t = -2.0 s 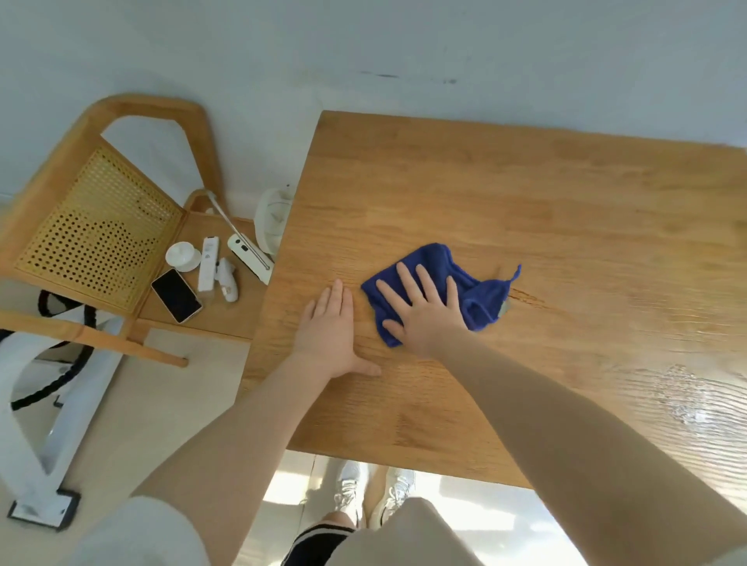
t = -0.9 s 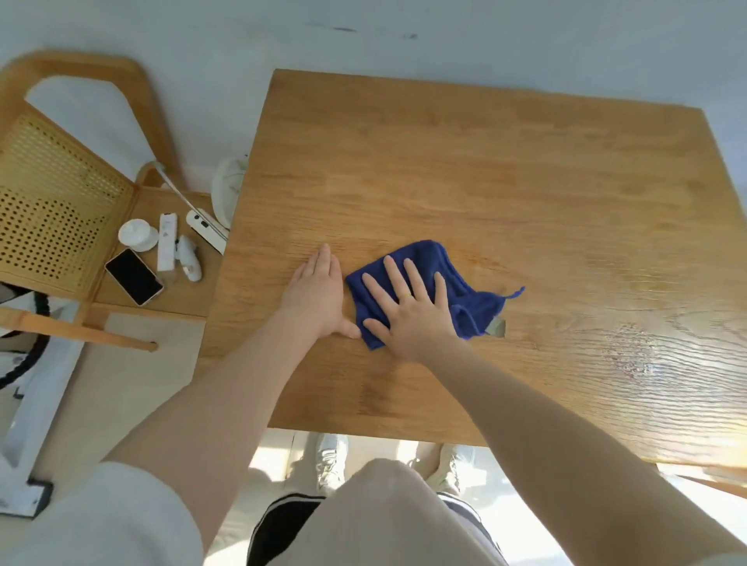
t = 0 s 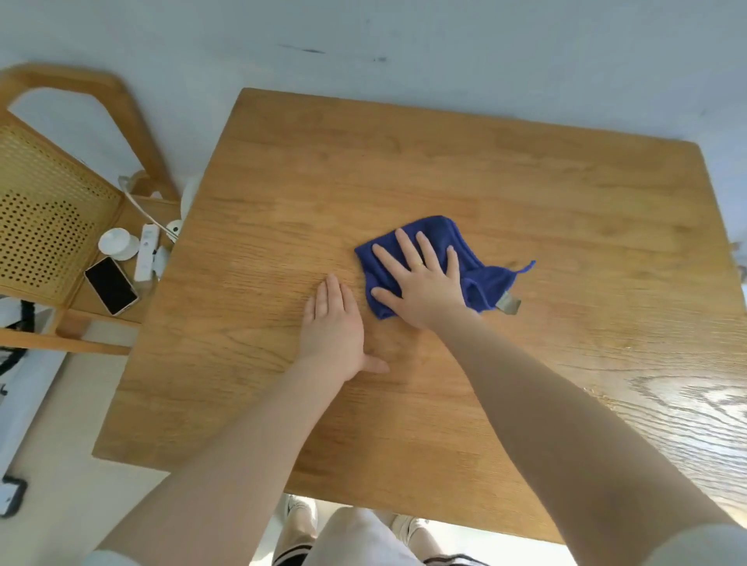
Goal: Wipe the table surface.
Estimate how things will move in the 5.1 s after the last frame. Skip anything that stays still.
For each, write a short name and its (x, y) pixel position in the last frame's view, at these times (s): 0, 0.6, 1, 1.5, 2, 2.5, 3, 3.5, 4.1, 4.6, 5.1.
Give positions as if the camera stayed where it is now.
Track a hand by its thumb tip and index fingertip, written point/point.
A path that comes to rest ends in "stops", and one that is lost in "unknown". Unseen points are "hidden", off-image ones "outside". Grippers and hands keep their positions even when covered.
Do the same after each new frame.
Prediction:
blue cleaning cloth: (428, 266) (454, 310) (474, 274) (492, 286) (508, 312) (546, 243) (551, 281) (594, 321) (689, 269) (714, 333) (721, 369)
left hand: (389, 363)/(341, 274) (388, 362)/(340, 274) (387, 361)/(345, 280) (414, 337)/(402, 287) (447, 332)/(417, 258) (454, 342)/(426, 247) (455, 339)/(425, 244) (519, 348)/(492, 261) (594, 379)/(553, 281) stops
right hand: (373, 285)/(376, 241) (402, 337)/(395, 290) (417, 296)/(417, 253) (436, 310)/(432, 263) (444, 342)/(447, 285) (480, 238)/(509, 203) (486, 292)/(502, 246) (525, 336)/(538, 284) (622, 281)/(635, 236) (655, 363)/(649, 300) (660, 404)/(655, 334)

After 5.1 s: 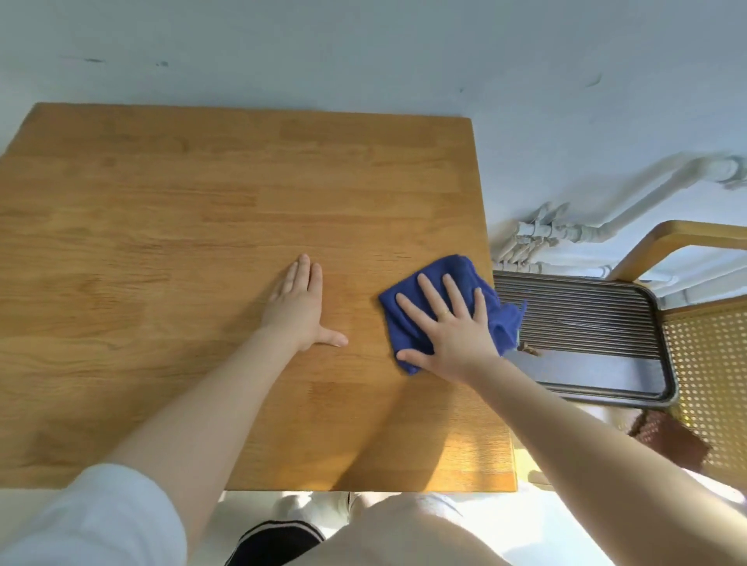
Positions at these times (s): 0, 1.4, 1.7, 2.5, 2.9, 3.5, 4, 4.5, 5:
blue cleaning cloth: (447, 313) (462, 366) (388, 443) (368, 364) (353, 402) (340, 351) (320, 354) (299, 392) (295, 315)
left hand: (349, 340)/(312, 257) (329, 456)/(317, 355) (327, 452)/(317, 354) (332, 455)/(259, 363) (286, 429)/(260, 360) (269, 396)/(230, 324) (223, 395)/(218, 330) (224, 398)/(214, 327) (200, 397)/(198, 325)
right hand: (397, 351)/(400, 290) (417, 373)/(432, 323) (330, 483)/(329, 413) (318, 393)/(310, 344) (309, 454)/(291, 396) (289, 382)/(283, 333) (271, 361)/(262, 321) (244, 410)/(246, 363) (246, 315)/(245, 278)

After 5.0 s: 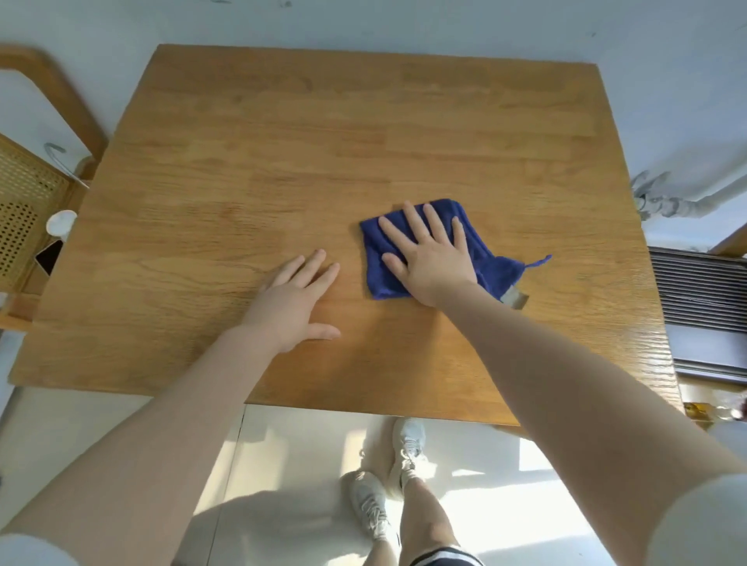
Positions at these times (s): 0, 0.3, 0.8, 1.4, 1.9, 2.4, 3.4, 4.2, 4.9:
blue cleaning cloth: (435, 251) (422, 260) (400, 273) (366, 306) (346, 286) (320, 339) (275, 349) (245, 290) (245, 221)
left hand: (342, 327)/(338, 257) (343, 328)/(337, 258) (336, 331)/(311, 247) (275, 323)/(261, 260) (244, 296)/(258, 260) (206, 346)/(204, 270) (196, 355)/(172, 269) (194, 354)/(171, 272) (189, 345)/(162, 269)
right hand: (387, 249)/(383, 213) (372, 270)/(364, 231) (349, 295)/(337, 249) (320, 342)/(299, 296) (292, 308)/(286, 261) (261, 368)/(265, 321) (219, 377)/(227, 336) (192, 321)/(183, 274) (193, 239)/(198, 197)

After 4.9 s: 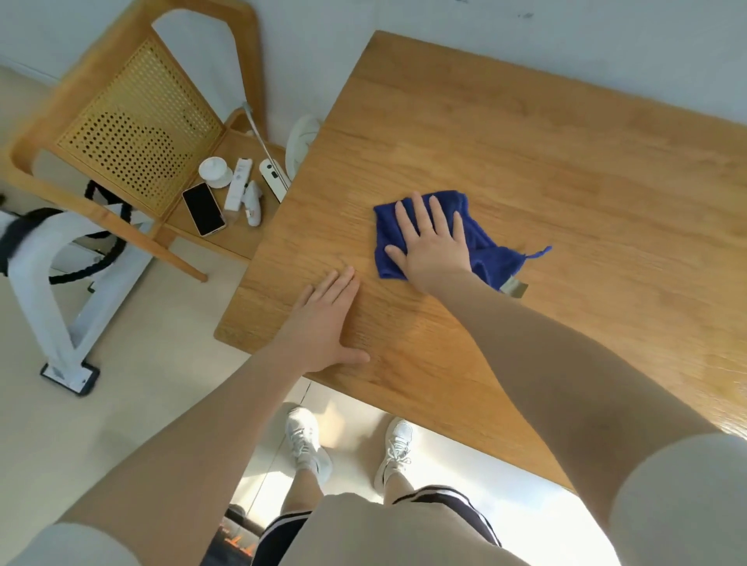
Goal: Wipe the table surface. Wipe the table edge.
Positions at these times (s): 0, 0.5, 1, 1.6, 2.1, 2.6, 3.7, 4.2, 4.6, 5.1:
blue cleaning cloth: (441, 239) (349, 310) (365, 232) (314, 232) (287, 302) (276, 305) (325, 276) (273, 140) (280, 87) (345, 36)
left hand: (372, 347)/(360, 267) (276, 308)/(278, 238) (254, 270)/(274, 240) (232, 232)/(254, 228) (214, 225)/(250, 243) (181, 275)/(218, 291) (311, 244)/(323, 223) (254, 78)/(292, 120) (286, 76)/(290, 47) (335, 89)/(330, 82)
right hand: (389, 244)/(401, 203) (303, 330)/(304, 290) (319, 226)/(333, 189) (269, 235)/(274, 199) (242, 317)/(249, 291) (207, 328)/(215, 296) (321, 238)/(324, 228) (281, 143)/(256, 122) (282, 68)/(314, 16) (359, 41)/(340, 17)

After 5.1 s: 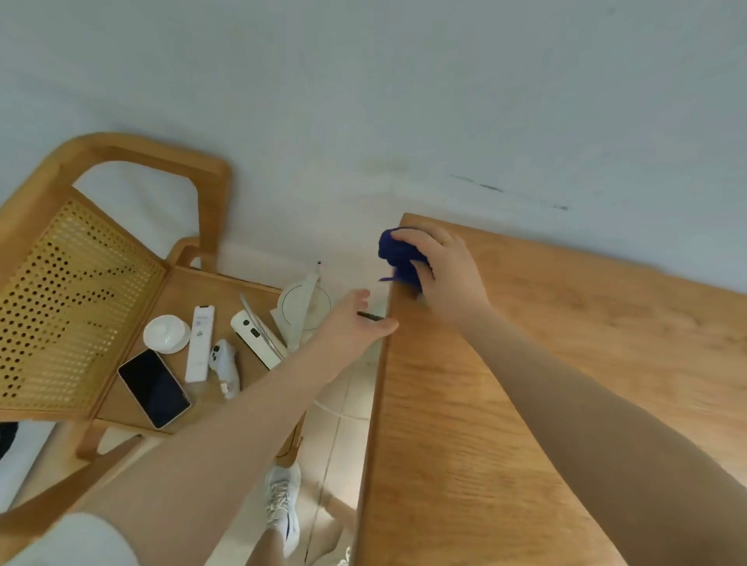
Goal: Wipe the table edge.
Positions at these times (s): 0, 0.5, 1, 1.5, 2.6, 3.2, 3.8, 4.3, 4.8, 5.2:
blue cleaning cloth: (405, 256) (412, 235) (416, 229) (402, 347) outside outside outside outside outside outside
left hand: (398, 315)/(372, 286) (406, 335)/(393, 299) (399, 347)/(397, 326) (326, 381)/(334, 372) (309, 531)/(330, 477) (365, 510)/(381, 490) outside/(357, 549) outside/(367, 558) outside outside
right hand: (424, 262)/(396, 235) (376, 265)/(374, 275) (390, 238)/(381, 244) (367, 397)/(365, 399) outside outside outside outside outside outside

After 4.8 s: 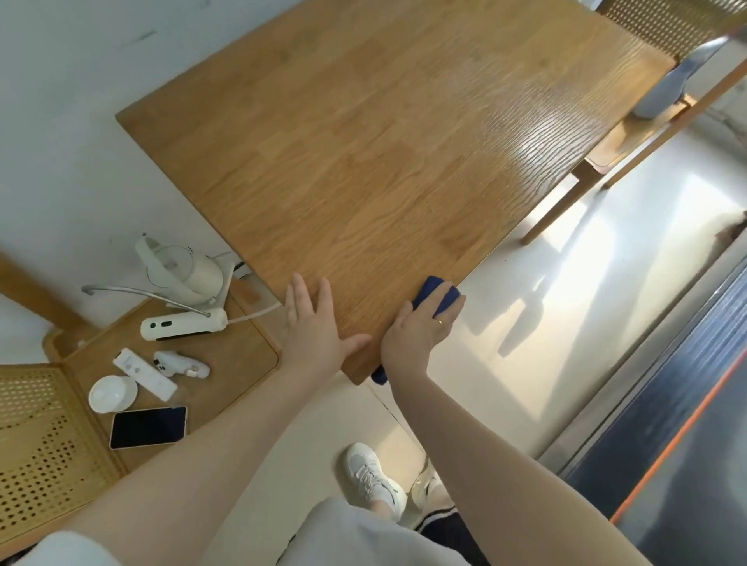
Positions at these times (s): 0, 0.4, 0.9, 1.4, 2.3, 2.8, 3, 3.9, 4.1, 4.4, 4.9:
blue cleaning cloth: (423, 313) (477, 257) (469, 270) (546, 194) (576, 168) (584, 154) (616, 128) (655, 88) (656, 101) (664, 83) (666, 71)
left hand: (371, 330)/(319, 270) (378, 336)/(321, 269) (413, 313)/(372, 237) (487, 268)/(477, 201) (528, 221)/(511, 180) (576, 172)/(565, 108) (601, 146)/(585, 90) (642, 110)/(626, 63) (636, 106)/(623, 60) (627, 111)/(618, 65) (656, 81)/(614, 80)
right hand: (415, 300)/(452, 278) (471, 247)/(502, 226) (457, 258)/(492, 238) (532, 178)/(561, 160) (576, 151)/(604, 128) (585, 138)/(609, 114) (622, 101)/(645, 82) (653, 79)/(661, 58) (656, 78)/(658, 59) (655, 69)/(634, 56) (656, 54)/(633, 39)

